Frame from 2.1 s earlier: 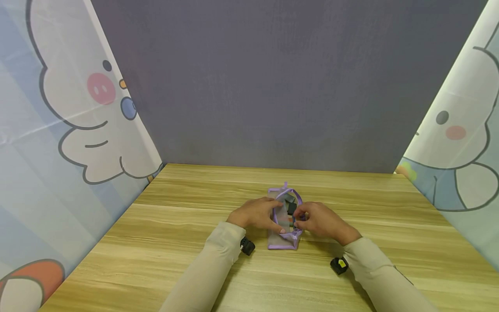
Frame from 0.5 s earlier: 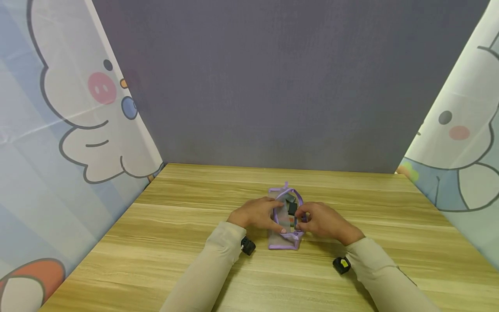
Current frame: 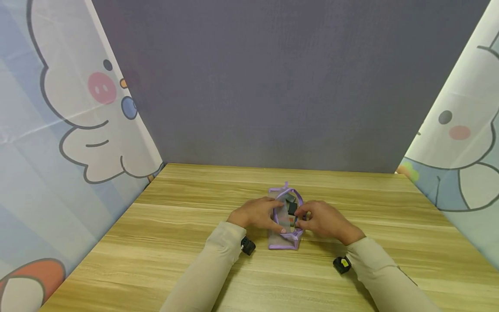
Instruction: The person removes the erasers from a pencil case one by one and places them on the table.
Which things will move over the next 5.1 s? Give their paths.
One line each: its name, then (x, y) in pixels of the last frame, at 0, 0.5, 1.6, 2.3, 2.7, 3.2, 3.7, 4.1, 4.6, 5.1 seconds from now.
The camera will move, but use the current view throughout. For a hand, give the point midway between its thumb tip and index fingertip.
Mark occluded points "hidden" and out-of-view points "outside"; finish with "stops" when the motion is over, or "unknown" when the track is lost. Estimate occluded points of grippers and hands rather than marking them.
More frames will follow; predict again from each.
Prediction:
right hand: (297, 224) (297, 218) (298, 219) (299, 218) (303, 216) (309, 213) (315, 211) (322, 211) (326, 208) (331, 206)

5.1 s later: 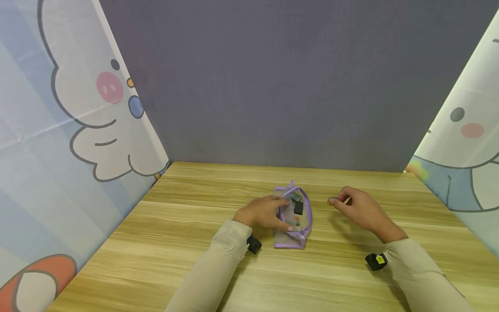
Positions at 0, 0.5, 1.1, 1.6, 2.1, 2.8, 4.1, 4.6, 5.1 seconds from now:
right hand: (338, 205) (349, 204) (357, 201) (358, 197) (363, 199) (372, 202) (379, 205) stops

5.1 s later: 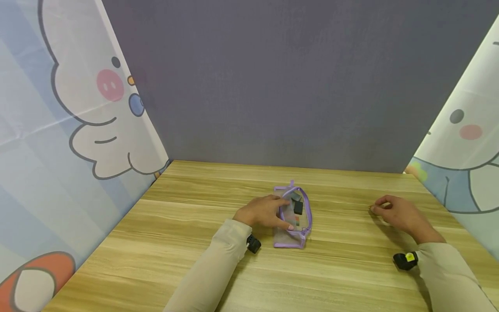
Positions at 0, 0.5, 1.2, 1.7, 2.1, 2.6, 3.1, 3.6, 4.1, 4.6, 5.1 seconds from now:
right hand: (378, 210) (378, 212) (381, 213) (384, 211) (384, 207) (375, 204) (353, 204) (331, 204) (316, 204) (308, 205) (305, 205)

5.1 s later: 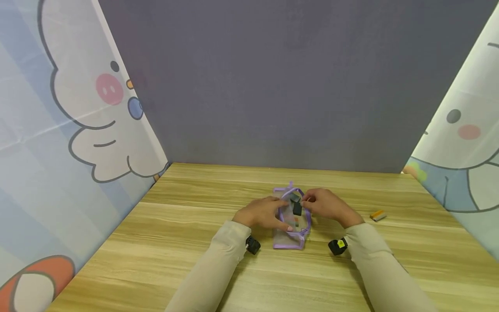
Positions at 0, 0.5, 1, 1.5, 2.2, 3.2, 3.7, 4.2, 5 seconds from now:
right hand: (303, 206) (302, 208) (300, 211) (298, 213) (297, 214) (299, 219) stops

